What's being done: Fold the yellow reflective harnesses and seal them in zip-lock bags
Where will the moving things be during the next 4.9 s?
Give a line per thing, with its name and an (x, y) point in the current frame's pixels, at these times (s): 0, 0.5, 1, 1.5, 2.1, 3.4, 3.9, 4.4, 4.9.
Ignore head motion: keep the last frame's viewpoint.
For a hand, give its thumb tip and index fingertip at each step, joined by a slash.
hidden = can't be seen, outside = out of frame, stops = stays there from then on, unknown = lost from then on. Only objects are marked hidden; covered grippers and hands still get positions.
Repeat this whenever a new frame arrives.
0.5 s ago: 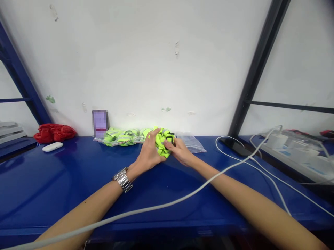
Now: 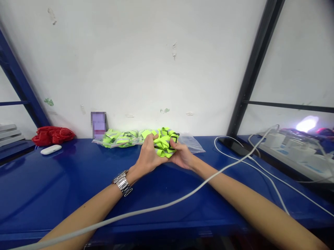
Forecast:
yellow reflective harness: (165, 143) (166, 142) (163, 148) (160, 155) (160, 154) (165, 150) (171, 151) (193, 134) (193, 133)
clear zip-lock bag: (190, 144) (190, 144) (190, 144) (190, 144) (190, 144) (190, 144) (190, 144) (187, 147) (183, 118)
left hand: (166, 155)/(159, 137) (166, 154)/(164, 138) (162, 145)/(158, 144) (154, 137)/(159, 129) (160, 136)/(156, 142) (160, 137)/(159, 143) (165, 139)/(165, 142) (184, 149)/(184, 144) (173, 126)/(173, 129)
right hand: (169, 140)/(162, 137) (170, 137)/(165, 134) (168, 138)/(162, 141) (160, 145)/(158, 149) (163, 141)/(160, 144) (164, 140)/(163, 138) (170, 139)/(170, 141) (200, 123)/(200, 124) (200, 121)/(199, 123)

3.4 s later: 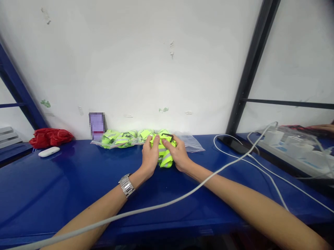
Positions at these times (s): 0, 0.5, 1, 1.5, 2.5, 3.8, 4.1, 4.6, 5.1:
yellow reflective harness: (164, 150) (170, 150) (192, 133) (192, 132) (177, 150) (177, 155) (176, 157) (175, 158) (176, 162)
clear zip-lock bag: (190, 143) (190, 143) (186, 146) (181, 117) (146, 143) (135, 148) (136, 152) (134, 154) (137, 154)
left hand: (159, 136)/(158, 143) (164, 138)/(164, 142) (183, 149)/(184, 143) (172, 126)/(172, 129) (165, 153)/(162, 158) (156, 160)/(173, 139) (161, 162)/(171, 134) (169, 162)/(163, 130) (167, 170)/(170, 137)
right hand: (163, 140)/(162, 137) (169, 139)/(168, 140) (199, 121)/(199, 123) (198, 120)/(198, 122) (176, 139)/(178, 140) (172, 141)/(173, 144) (170, 144)/(168, 145) (169, 147)/(168, 148) (166, 150)/(175, 156)

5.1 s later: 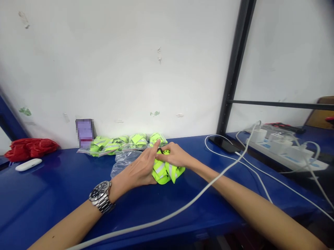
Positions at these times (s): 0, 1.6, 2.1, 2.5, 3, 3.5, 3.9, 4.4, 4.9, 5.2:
yellow reflective harness: (166, 167) (166, 173) (167, 175) (167, 176) (166, 178) (164, 174) (161, 175) (161, 168) (162, 176) (162, 173)
clear zip-lock bag: (124, 162) (122, 167) (124, 173) (124, 174) (122, 176) (124, 173) (123, 172) (123, 170) (121, 174) (121, 173)
left hand: (158, 176)/(159, 142) (153, 183)/(163, 147) (164, 194)/(158, 146) (164, 195)/(154, 145) (169, 200)/(157, 146) (157, 190)/(161, 151) (146, 195)/(159, 151) (152, 184)/(155, 146) (151, 184)/(160, 147) (151, 183)/(156, 145)
right hand: (156, 156)/(165, 161) (155, 162)/(157, 166) (161, 178)/(154, 168) (164, 177)/(155, 168) (154, 169)/(161, 169) (168, 193)/(152, 170) (157, 186)/(158, 172) (154, 172)/(152, 164) (152, 175)/(156, 170) (152, 177)/(149, 169)

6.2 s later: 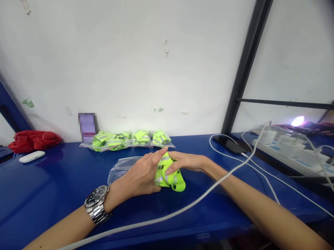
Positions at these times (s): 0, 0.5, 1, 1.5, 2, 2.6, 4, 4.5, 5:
yellow reflective harness: (168, 174) (167, 171) (167, 179) (168, 178) (166, 181) (166, 181) (163, 180) (162, 184) (160, 173)
clear zip-lock bag: (125, 171) (123, 170) (123, 170) (122, 170) (125, 169) (123, 171) (122, 167) (122, 168) (132, 160)
left hand: (157, 180)/(164, 148) (155, 178)/(166, 150) (154, 182)/(169, 151) (156, 181)/(169, 153) (159, 180)/(167, 153) (154, 181)/(172, 156) (148, 175)/(170, 156) (146, 177)/(176, 163) (148, 174)/(158, 146)
right hand: (164, 174)/(154, 166) (161, 172)/(158, 167) (155, 170)/(163, 170) (160, 171)/(162, 170) (156, 166)/(158, 169) (163, 172)/(167, 170) (160, 180)/(153, 169) (161, 179)/(153, 166) (159, 170)/(157, 160)

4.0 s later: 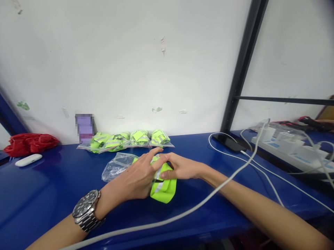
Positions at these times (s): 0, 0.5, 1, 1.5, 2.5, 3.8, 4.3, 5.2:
yellow reflective harness: (162, 181) (161, 185) (159, 174) (155, 168) (157, 177) (158, 173) (155, 167) (151, 168)
clear zip-lock bag: (120, 169) (120, 170) (130, 161) (131, 159) (131, 165) (150, 168) stops
left hand: (147, 176)/(169, 156) (145, 178)/(175, 163) (147, 175)/(157, 147) (147, 167)/(150, 146) (144, 171)/(156, 151) (164, 177)/(166, 157) (162, 171)/(163, 153) (160, 176)/(159, 150)
right hand: (159, 181)/(152, 170) (160, 179)/(152, 167) (158, 171)/(156, 160) (153, 168)/(155, 149) (150, 177)/(150, 165) (153, 168)/(159, 163) (155, 172)/(160, 160) (152, 163)/(158, 157)

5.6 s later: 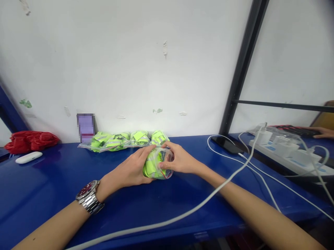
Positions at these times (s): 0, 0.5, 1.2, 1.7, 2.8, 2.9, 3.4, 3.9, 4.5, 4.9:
yellow reflective harness: (155, 164) (156, 174) (150, 153) (154, 154) (155, 154) (155, 156) stops
clear zip-lock bag: (158, 164) (157, 171) (153, 151) (156, 152) (155, 150) (156, 152) (156, 154) (156, 153) (155, 154) (155, 156)
left hand: (152, 178)/(157, 147) (155, 181)/(165, 158) (152, 166)/(153, 141) (148, 163)/(149, 150) (140, 132)/(137, 130) (140, 133)/(141, 125) (140, 134)/(139, 136) (142, 135)/(143, 136) (138, 138)/(139, 142) (150, 139)/(149, 142)
right hand: (157, 168)/(161, 153) (156, 167)/(157, 156) (166, 150)/(163, 143) (176, 142)/(168, 149) (173, 131)/(174, 134) (173, 132)/(168, 130) (173, 135)/(173, 138) (172, 135)/(172, 139) (168, 139)/(167, 143) (162, 141)/(161, 143)

